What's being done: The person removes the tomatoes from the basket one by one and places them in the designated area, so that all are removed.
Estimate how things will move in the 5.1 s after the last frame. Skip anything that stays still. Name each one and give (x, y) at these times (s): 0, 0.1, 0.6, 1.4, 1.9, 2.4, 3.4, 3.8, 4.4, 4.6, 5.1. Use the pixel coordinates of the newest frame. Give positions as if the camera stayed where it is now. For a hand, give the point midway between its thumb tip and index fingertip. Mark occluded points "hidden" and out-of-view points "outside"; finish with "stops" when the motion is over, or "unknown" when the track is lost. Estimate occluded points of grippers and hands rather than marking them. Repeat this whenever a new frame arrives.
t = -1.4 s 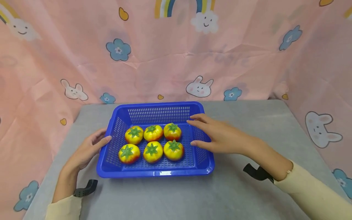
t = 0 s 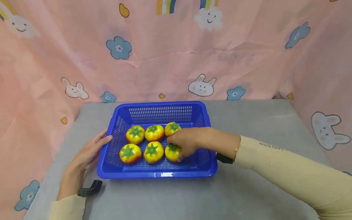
yellow-red tomato: (174, 152) (174, 153) (175, 154) (171, 151) (169, 146) (175, 138) (205, 126) (214, 121) (221, 118) (222, 120) (222, 123)
right hand: (177, 153) (177, 154) (177, 157) (175, 152) (171, 147) (179, 138) (209, 126) (219, 122) (225, 119) (226, 120) (226, 123)

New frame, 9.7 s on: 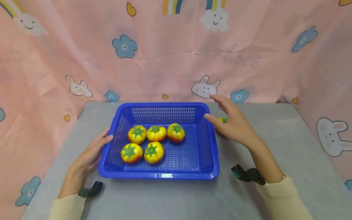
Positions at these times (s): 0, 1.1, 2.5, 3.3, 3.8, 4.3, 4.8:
yellow-red tomato: (176, 133) (176, 133) (175, 131) (179, 121) (190, 117) (204, 116) (220, 118)
right hand: (212, 106) (173, 114) (176, 130) (182, 120) (192, 116) (207, 115) (223, 118)

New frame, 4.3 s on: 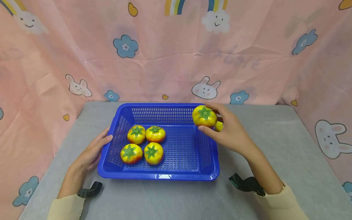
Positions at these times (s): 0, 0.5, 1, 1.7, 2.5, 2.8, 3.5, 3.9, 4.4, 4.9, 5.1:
yellow-red tomato: (204, 117) (220, 120) (235, 116) (242, 118) (246, 124) (247, 125) (244, 128) stops
right hand: (207, 116) (223, 119) (238, 115) (246, 117) (249, 121) (249, 123) (246, 126) stops

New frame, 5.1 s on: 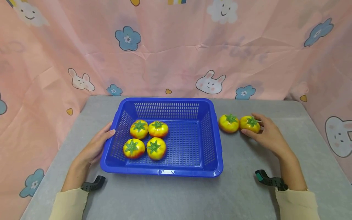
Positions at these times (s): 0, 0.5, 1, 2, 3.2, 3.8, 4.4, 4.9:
right hand: (251, 121) (252, 121) (254, 120) (254, 114) (251, 115) (256, 114) (251, 115) (241, 112)

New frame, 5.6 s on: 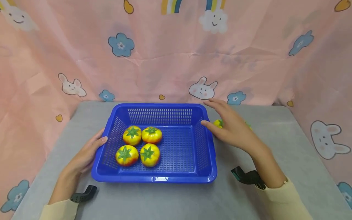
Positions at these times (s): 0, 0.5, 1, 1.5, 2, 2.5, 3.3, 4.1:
right hand: (208, 112) (193, 111) (180, 110) (165, 114) (157, 122) (150, 127) (152, 132) (153, 131)

